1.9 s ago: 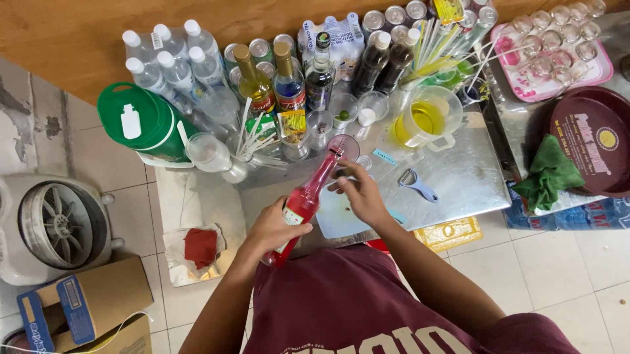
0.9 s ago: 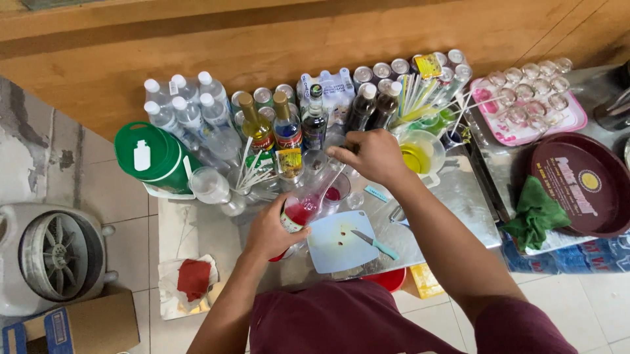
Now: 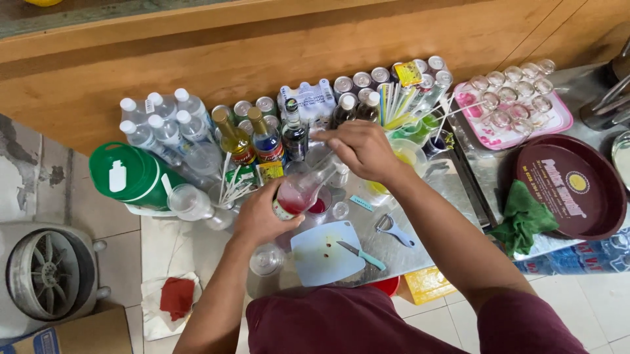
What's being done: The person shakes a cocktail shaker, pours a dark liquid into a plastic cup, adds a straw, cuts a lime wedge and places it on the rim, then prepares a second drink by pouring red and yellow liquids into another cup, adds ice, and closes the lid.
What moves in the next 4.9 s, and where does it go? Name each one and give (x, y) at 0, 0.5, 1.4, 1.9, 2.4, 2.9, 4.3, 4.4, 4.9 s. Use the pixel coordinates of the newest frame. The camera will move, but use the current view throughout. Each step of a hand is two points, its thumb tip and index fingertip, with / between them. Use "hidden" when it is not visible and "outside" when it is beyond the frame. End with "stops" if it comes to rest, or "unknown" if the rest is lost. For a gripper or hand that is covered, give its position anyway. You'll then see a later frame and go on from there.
red syrup bottle: (298, 193) (328, 144) (322, 99) (320, 127) stops
clear cocktail shaker cup: (317, 204) (317, 204) (316, 196) (271, 169) (232, 199) (243, 202) (300, 206) stops
black bottle cap: (343, 123) (373, 81) (325, 57) (321, 97) (327, 93) stops
left hand: (301, 218)/(287, 178) (340, 178)/(301, 132) (331, 203)/(306, 175) (294, 177)/(243, 141) (256, 209)/(215, 173) (197, 259)/(143, 199) (298, 221)/(278, 188) (293, 215)/(268, 187) (180, 209)/(206, 179)
right hand: (329, 136)/(315, 133) (348, 74)/(336, 70) (309, 61)/(308, 43) (314, 107)/(314, 91) (278, 183)/(272, 144) (210, 229)/(247, 183) (298, 222)/(300, 187) (297, 218)/(296, 181) (217, 125)/(212, 100)

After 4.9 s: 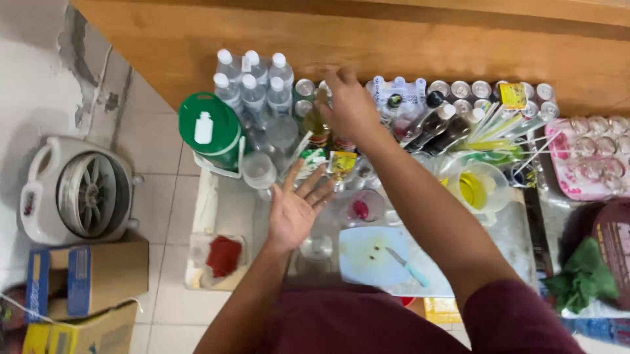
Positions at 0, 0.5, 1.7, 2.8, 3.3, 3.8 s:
yellow syrup bottle with red label: (317, 123) (311, 116) (248, 220) (308, 218) stops
gold bottle cap: (324, 85) (323, 74) (225, 159) hidden hidden hidden
left hand: (271, 183)/(298, 159) (238, 170)/(257, 161) (248, 264)/(282, 193) (311, 245)/(316, 197) (304, 243)/(311, 200) (301, 240)/(309, 199)
right hand: (320, 105)/(322, 78) (312, 93)/(326, 86) (215, 141)/(223, 147) (397, 220)/(396, 207) (349, 220)/(383, 193) (349, 220)/(380, 196)

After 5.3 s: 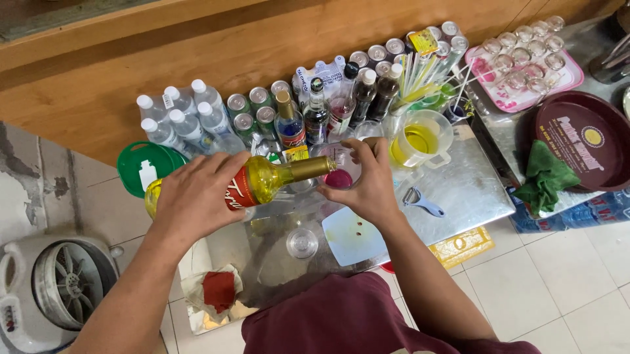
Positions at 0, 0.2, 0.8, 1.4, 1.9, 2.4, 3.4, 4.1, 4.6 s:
yellow syrup bottle with red label: (246, 184) (244, 180) (245, 177) (247, 176) (248, 178) (266, 196) (265, 220) (253, 227) (232, 255)
clear cocktail shaker cup: (340, 170) (341, 168) (340, 168) (342, 168) (340, 170) (346, 171) (333, 179) (318, 185) (318, 185)
gold bottle cap: hidden hidden hidden hidden hidden hidden hidden (231, 188) (190, 235)
left hand: (240, 215)/(247, 155) (239, 211)/(248, 151) (239, 207)/(247, 148) (239, 206)/(248, 146) (239, 208)/(248, 149) (270, 224)/(262, 168) (279, 240)/(257, 199) (265, 248)/(244, 205) (230, 285)/(232, 233)
right hand: (319, 187)/(345, 143) (320, 186)/(347, 142) (319, 186)/(346, 142) (321, 186)/(348, 142) (320, 188)/(348, 143) (324, 188)/(352, 145) (331, 161)/(335, 138) (239, 198)/(225, 182) (192, 254)/(195, 239)

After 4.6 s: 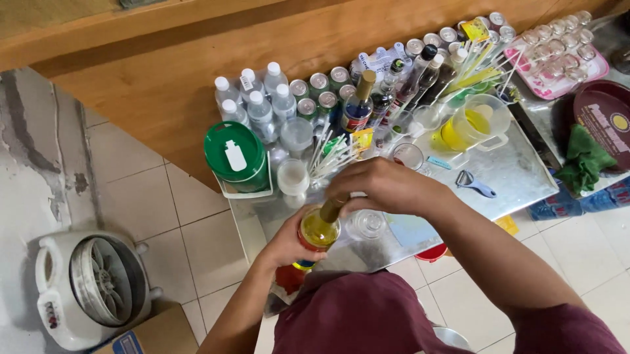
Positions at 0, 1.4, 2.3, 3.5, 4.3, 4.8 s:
yellow syrup bottle with red label: (317, 232) (328, 67) (327, 114) stops
clear cocktail shaker cup: (405, 159) (405, 159) (405, 159) (419, 167) (368, 251) (327, 247)
clear domed shaker strainer lid: (366, 223) (366, 223) (366, 223) (366, 223) (363, 227) (354, 199)
gold bottle cap: (341, 195) outside hidden (332, 84) stops
left hand: (326, 258)/(322, 208) (341, 218)/(316, 195) (334, 209)/(308, 193) (419, 186)/(401, 158) (388, 230)/(353, 239) (352, 254)/(311, 237)
right hand: (336, 215)/(333, 202) outside/(353, 1) (324, 95)/(331, 81) (424, 180)/(428, 133) (374, 242)/(357, 210) (348, 215)/(357, 180)

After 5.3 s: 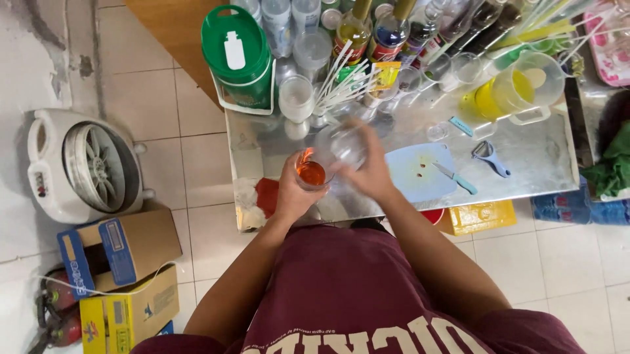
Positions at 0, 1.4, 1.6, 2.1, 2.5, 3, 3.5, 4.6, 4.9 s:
clear cocktail shaker cup: (312, 171) (361, 127) (382, 117) (466, 99) (519, 103) (557, 124) (530, 176) (559, 236) (561, 226)
clear domed shaker strainer lid: (342, 148) (378, 108) (396, 103) (456, 78) (494, 74) (541, 93) (547, 167) (546, 234) (550, 223)
small clear shaker cap: (438, 132) (438, 132) (438, 132) (469, 117) (507, 99) (587, 60) (575, 158) (510, 186) (523, 175)
left hand: (329, 187)/(305, 152) (373, 155)/(368, 94) (400, 142)/(380, 87) (484, 144)/(457, 63) (528, 124)/(503, 57) (568, 133)/(556, 79) (529, 213)/(540, 150) (563, 261)/(560, 212) (568, 253)/(552, 207)
right hand: (325, 167)/(347, 121) (352, 128)/(389, 79) (383, 132)/(423, 63) (427, 137)/(429, 121) (435, 128)/(435, 118) (601, 66)/(623, 55) (569, 157)/(603, 142) (515, 193)/(531, 180) (529, 185)/(547, 165)

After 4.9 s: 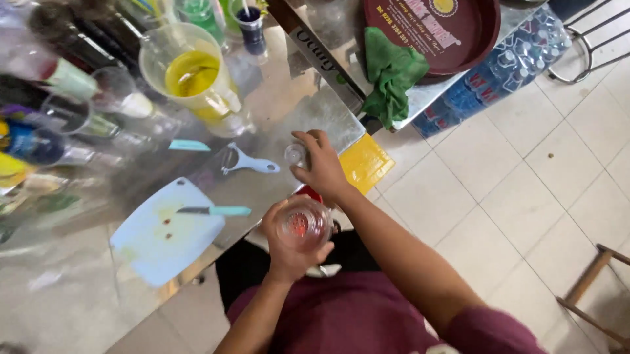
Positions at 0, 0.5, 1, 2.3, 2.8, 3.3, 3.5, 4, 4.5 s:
clear cocktail shaker cup: (300, 228) (330, 261) outside (317, 222) (321, 204) (336, 195) (344, 195) (350, 193) (342, 198)
clear domed shaker strainer lid: (304, 221) (335, 253) outside (303, 150) (288, 147) stops
yellow ice box lid: (363, 164) (363, 164) (363, 164) (363, 164) (363, 164) (363, 164) (363, 164) (361, 167) (387, 179)
left hand: (337, 249)/(286, 206) (331, 273)/(302, 227) outside/(372, 326) (324, 242)/(319, 208) (334, 218)/(323, 187) (348, 211)/(334, 180) (353, 214)/(343, 180) (358, 210)/(350, 177) (352, 216)/(340, 183)
right hand: (294, 170)/(297, 138) (318, 274)/(338, 231) outside/(362, 347) (302, 160)/(320, 138) (288, 178)/(306, 146) (369, 203)/(375, 204) (354, 212)/(361, 218) (344, 198)/(353, 206) (385, 207)/(382, 209)

